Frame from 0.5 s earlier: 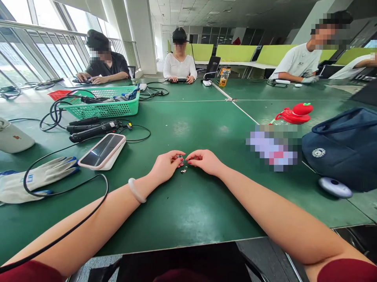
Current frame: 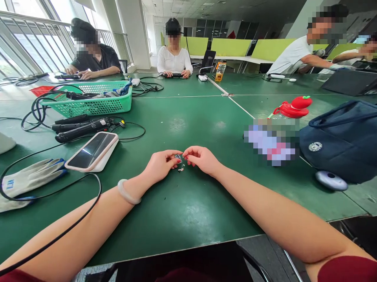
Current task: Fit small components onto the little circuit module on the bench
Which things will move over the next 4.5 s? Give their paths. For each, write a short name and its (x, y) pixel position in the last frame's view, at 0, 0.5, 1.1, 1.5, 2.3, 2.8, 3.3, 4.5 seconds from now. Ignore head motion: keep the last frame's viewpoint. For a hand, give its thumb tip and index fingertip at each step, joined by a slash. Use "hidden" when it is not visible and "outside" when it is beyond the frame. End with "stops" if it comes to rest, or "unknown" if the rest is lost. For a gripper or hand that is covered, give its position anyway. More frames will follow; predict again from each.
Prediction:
right hand: (187, 157)/(184, 156) (183, 155)/(184, 155) (184, 160)/(184, 152) (184, 160)/(182, 152) (181, 171)/(182, 167) (184, 166)/(184, 167) (183, 166)/(183, 167) (184, 165)/(182, 169)

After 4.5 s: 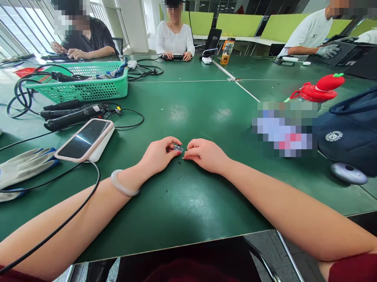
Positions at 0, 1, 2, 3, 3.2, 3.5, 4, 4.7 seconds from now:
right hand: (187, 156)/(184, 160) (185, 155)/(186, 158) (184, 152)/(185, 153) (181, 164)/(179, 163) (182, 159)/(181, 161) (187, 147)/(184, 147) (190, 146)/(183, 145) (191, 151)/(192, 154)

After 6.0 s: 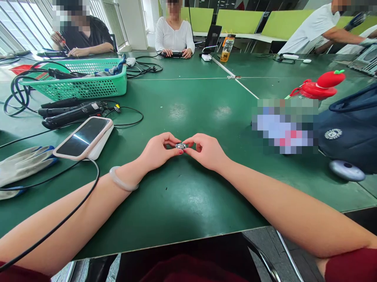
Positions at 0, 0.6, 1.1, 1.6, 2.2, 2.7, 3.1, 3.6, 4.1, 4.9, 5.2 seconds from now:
small circuit module: (181, 146) (176, 145) hidden hidden (172, 143) (176, 149) (175, 145) (177, 145) (180, 148) (180, 151) (177, 147)
tiny silver metal bracket: hidden hidden hidden hidden hidden (184, 160) (176, 168) stops
right hand: (184, 149)/(183, 146) (176, 156)/(182, 150) (189, 140)/(195, 148) (189, 140)/(195, 150) (183, 155)/(181, 146) (185, 152)/(182, 153) (190, 149)/(185, 149) (188, 154)/(188, 157) (189, 149)/(185, 144) (186, 152)/(179, 141) (189, 156)/(189, 149)

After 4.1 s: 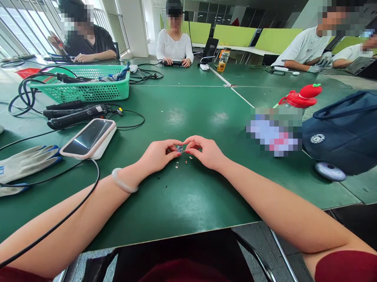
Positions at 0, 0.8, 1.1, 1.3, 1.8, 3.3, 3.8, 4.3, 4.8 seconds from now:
small circuit module: (180, 149) (180, 151) (177, 148) (176, 148) (179, 152) (177, 148) (179, 155) stops
tiny dark component: (191, 158) hidden hidden hidden (184, 153) hidden hidden hidden hidden
left hand: (180, 153)/(183, 145) (179, 154)/(185, 144) (177, 152)/(181, 147) (176, 152)/(180, 147) (182, 158)/(182, 151) (181, 155)/(176, 148) (186, 163)/(178, 155) stops
right hand: (188, 150)/(184, 145) (185, 153)/(179, 142) (188, 157)/(188, 150) (191, 158)/(194, 160) (188, 154)/(188, 156) (188, 152)/(188, 157) (185, 152)/(184, 156) (185, 153)/(184, 157) (181, 156)/(185, 154)

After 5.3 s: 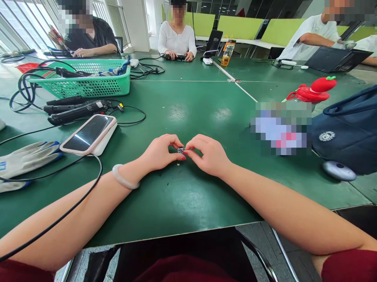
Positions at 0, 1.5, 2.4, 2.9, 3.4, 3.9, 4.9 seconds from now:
small circuit module: (180, 150) (179, 144) (180, 148) (178, 149) (179, 149) (179, 149) (177, 142)
left hand: (185, 157)/(181, 149) (184, 152)/(175, 145) (186, 156)/(177, 147) (186, 157)/(177, 148) (185, 157)/(177, 148) (186, 155)/(178, 148) (183, 146)/(178, 141)
right hand: (186, 151)/(186, 153) (188, 146)/(187, 146) (186, 147)/(184, 148) (186, 149)/(180, 151) (185, 150)/(181, 151) (185, 151)/(183, 152) (184, 159)/(187, 163)

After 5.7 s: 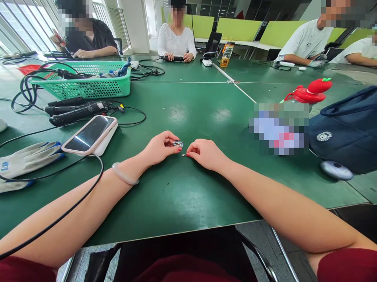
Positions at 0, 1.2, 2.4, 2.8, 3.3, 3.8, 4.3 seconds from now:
small circuit module: (178, 144) (181, 150) (182, 148) (182, 146) (147, 128) hidden hidden
left hand: (183, 150)/(178, 142) (185, 157)/(178, 150) (185, 156)/(179, 148) (186, 147)/(188, 143) (149, 131)/(152, 128) (133, 132)/(132, 130) (135, 128)/(132, 126)
right hand: (189, 153)/(189, 156) (187, 148)/(186, 151) (186, 151)/(186, 148) (181, 151)/(188, 152) (188, 142)/(190, 146) (192, 140)/(194, 145) (191, 141)/(194, 147)

